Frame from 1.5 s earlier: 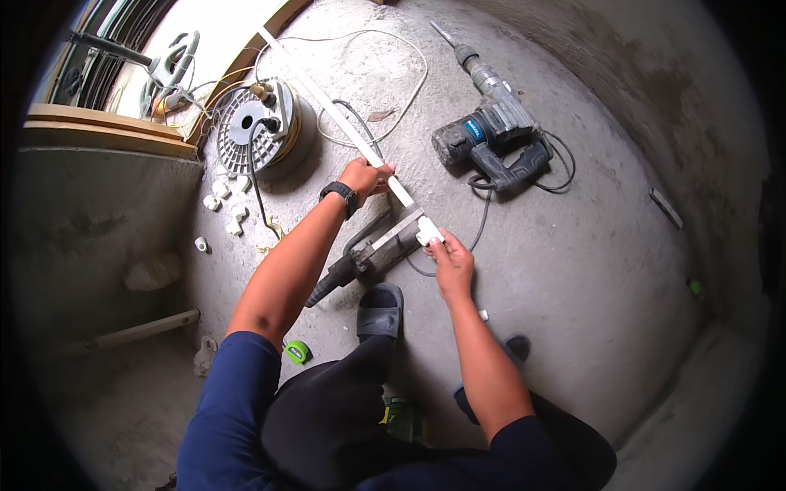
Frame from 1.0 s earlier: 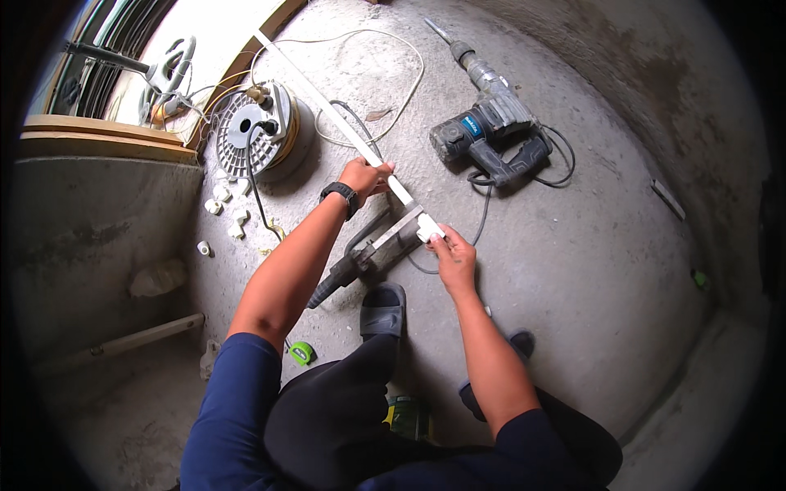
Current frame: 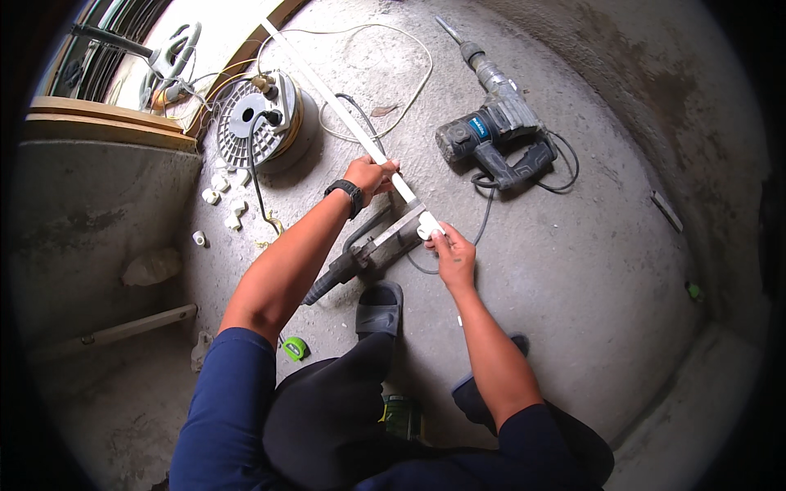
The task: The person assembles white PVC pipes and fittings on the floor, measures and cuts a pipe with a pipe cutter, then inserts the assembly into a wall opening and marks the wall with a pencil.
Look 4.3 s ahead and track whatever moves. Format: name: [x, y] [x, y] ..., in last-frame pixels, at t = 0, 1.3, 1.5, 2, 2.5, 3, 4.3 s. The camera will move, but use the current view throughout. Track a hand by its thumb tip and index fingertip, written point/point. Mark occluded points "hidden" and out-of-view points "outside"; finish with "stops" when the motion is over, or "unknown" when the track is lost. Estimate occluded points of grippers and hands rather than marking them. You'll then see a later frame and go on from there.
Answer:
left hand: [397, 162]/[393, 164] [391, 154]/[392, 159] [353, 108]/[359, 120] [361, 111]/[363, 127] stops

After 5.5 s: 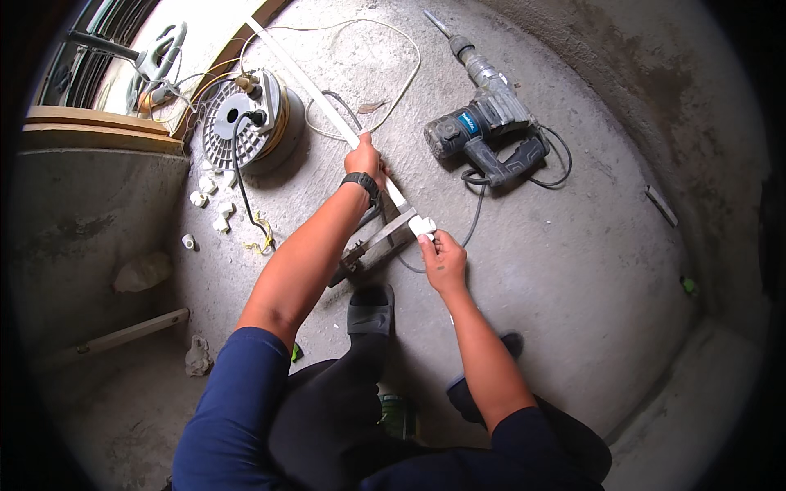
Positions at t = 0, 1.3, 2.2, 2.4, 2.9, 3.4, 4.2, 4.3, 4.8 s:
long white plastic pipe: [330, 112] [333, 109] [333, 108] [338, 103] [349, 104] [373, 110] [360, 103] [359, 98] [379, 144]
white plastic tee fitting: [422, 227] [421, 231] [438, 234] [441, 210] [436, 203] [469, 224] [462, 225] [470, 227] [527, 357]
left hand: [364, 130]/[373, 147] [381, 161]/[383, 163] [374, 136]/[381, 151] [378, 130]/[386, 143] [390, 129]/[395, 143] [430, 149]/[428, 164] [420, 149]/[424, 161] [426, 149]/[429, 162] [503, 266]/[489, 272]
right hand: [421, 238]/[425, 237] [417, 246]/[433, 232] [440, 243]/[446, 233] [452, 223]/[451, 211] [449, 211]/[443, 201] [474, 236]/[476, 222] [465, 239]/[474, 220] [472, 244]/[482, 226] [522, 377]/[532, 359]

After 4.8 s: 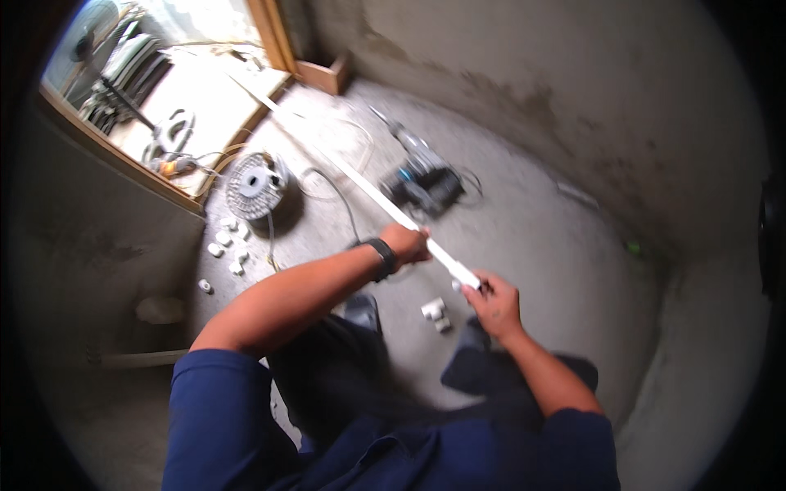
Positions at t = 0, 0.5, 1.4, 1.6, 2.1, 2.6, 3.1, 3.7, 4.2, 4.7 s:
long white plastic pipe: [357, 179] [426, 207] [415, 221] [408, 223] [409, 222] [407, 224] [409, 217] [410, 226] [406, 229] [387, 203]
white plastic tee fitting: [464, 277] [571, 327] [561, 347] [554, 354] [553, 353] [546, 358] [554, 342] [538, 356] [528, 373] [533, 357]
left hand: [431, 231]/[426, 238] [467, 222]/[481, 229] [435, 210]/[436, 222] [430, 216]/[433, 229] [429, 216]/[432, 225] [424, 212]/[427, 219] [431, 211]/[439, 222] [429, 220]/[445, 243] [431, 229]/[432, 261] [456, 240]/[466, 259]
right hand: [466, 290]/[470, 280] [574, 337]/[576, 323] [561, 357]/[577, 335] [553, 364]/[568, 343] [549, 363]/[566, 343] [540, 370]/[560, 351] [555, 366]/[570, 333] [537, 377]/[554, 356] [524, 379]/[545, 366] [533, 371]/[551, 345]

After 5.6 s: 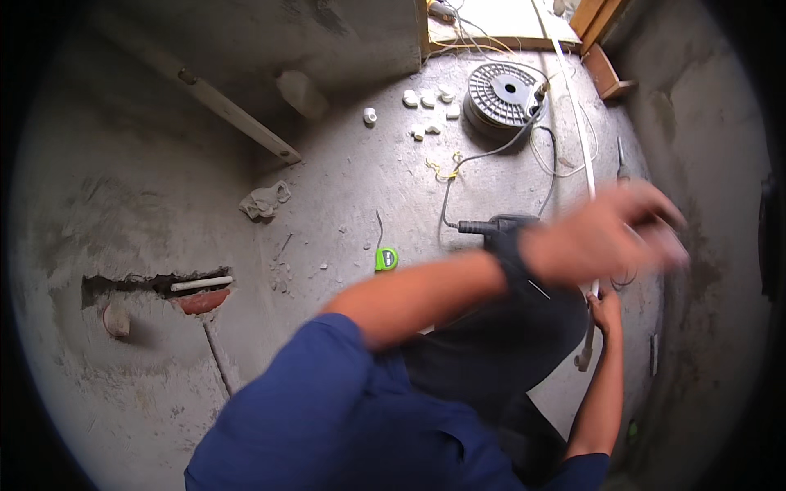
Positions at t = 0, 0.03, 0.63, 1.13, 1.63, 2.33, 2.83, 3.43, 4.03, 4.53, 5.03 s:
long white plastic pipe: [589, 178] [588, 170] [572, 216] [579, 230] [595, 235] [610, 241] [612, 238] [616, 213] [618, 213] [628, 217] [643, 229]
white plastic tee fitting: [583, 360] [581, 359] [551, 370] [553, 365] [566, 362] [581, 367] [584, 364] [593, 371] [591, 368] [609, 373] [628, 377]
yellow pipe cutter: [412, 309] [412, 309] [356, 289] [355, 247] [697, 313] [640, 346] [627, 334] [636, 334] hidden hidden [659, 429]
left hand: [664, 295]/[675, 251] [600, 248]/[607, 209] [384, 297]/[384, 287] [365, 251]/[358, 238] [653, 255]/[658, 246] [599, 321]/[603, 312] [603, 319]/[598, 318] [612, 326]/[603, 322] [606, 330]/[606, 326] [602, 354]/[614, 347] [628, 336]/[637, 324]
right hand: [588, 296]/[592, 297] [587, 296]/[591, 298] [560, 305]/[558, 310] [563, 308]/[559, 310] [590, 308]/[581, 304] [652, 299]/[653, 298] [618, 293]/[626, 301] [638, 291]/[643, 299] [626, 334]/[638, 301] [604, 345]/[616, 336] [650, 462]/[670, 437]

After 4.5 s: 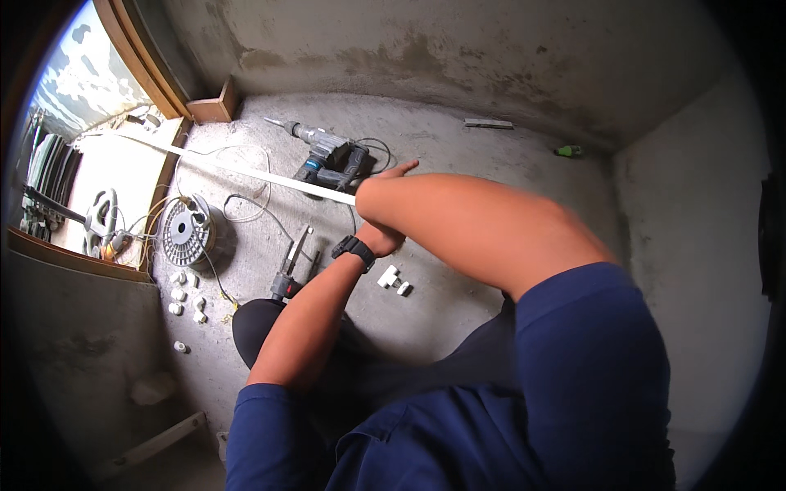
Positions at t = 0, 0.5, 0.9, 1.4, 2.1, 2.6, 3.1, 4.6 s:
long white plastic pipe: [280, 180] [296, 164] [311, 151] [355, 122] [348, 122] [352, 118] stops
white plastic tee fitting: [447, 217] [455, 198] [492, 187] [541, 147] [536, 148] [538, 143] stops
yellow pipe cutter: hidden [530, 165] [560, 205] [492, 199] [486, 219] [497, 184] [511, 175] [510, 178]
left hand: [414, 231]/[417, 210] [402, 198]/[399, 180] [436, 178]/[425, 166] [494, 145]/[495, 130] [502, 149]/[490, 137] [502, 142]/[493, 130] [510, 147]/[501, 127] [512, 148]/[500, 132]
right hand: [405, 226]/[410, 202] [558, 193]/[538, 157] [545, 233]/[536, 214] [485, 237]/[497, 207] [473, 247]/[475, 238] [480, 220]/[498, 190] [490, 203]/[506, 177] [486, 198]/[504, 184]

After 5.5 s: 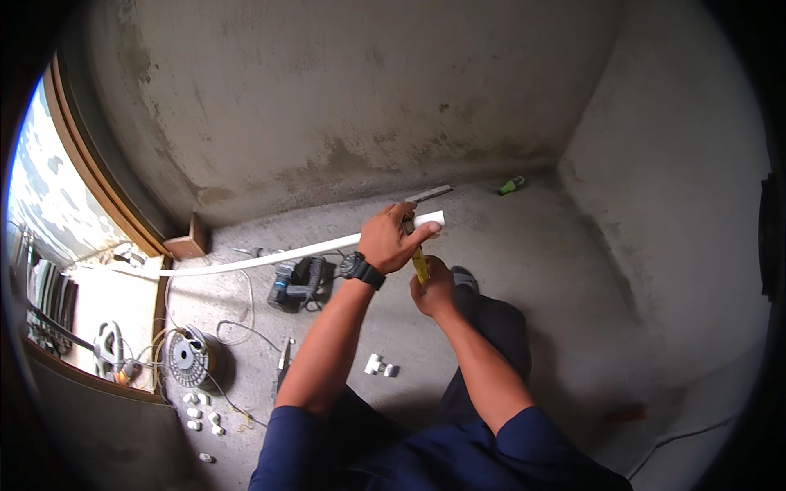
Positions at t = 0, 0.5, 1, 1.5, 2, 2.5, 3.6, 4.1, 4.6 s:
long white plastic pipe: [290, 255] [295, 251] [303, 245] [296, 242] [277, 252] [274, 254] [287, 254] [276, 288] [250, 280]
white plastic tee fitting: [429, 221] [423, 210] [416, 200] [411, 189] [414, 190] [412, 190] [417, 212] [393, 258] [325, 256]
yellow pipe cutter: [419, 260] [411, 255] [403, 240] [401, 225] [405, 230] [406, 230] [419, 247] [429, 299] [411, 328]
left hand: [432, 227]/[408, 208] [408, 183]/[405, 205] [400, 168]/[398, 193] [396, 168]/[396, 181] [403, 202]/[398, 191] [401, 201]/[396, 192] [403, 216]/[396, 207] [379, 266]/[373, 257] [320, 265]/[315, 258]
right hand: [415, 277]/[420, 264] [407, 286]/[422, 260] [400, 266]/[416, 261] [401, 253]/[413, 260] [406, 255]/[416, 265] [407, 255]/[416, 263] [425, 270]/[440, 271] [431, 316]/[442, 320] [407, 344]/[425, 338]

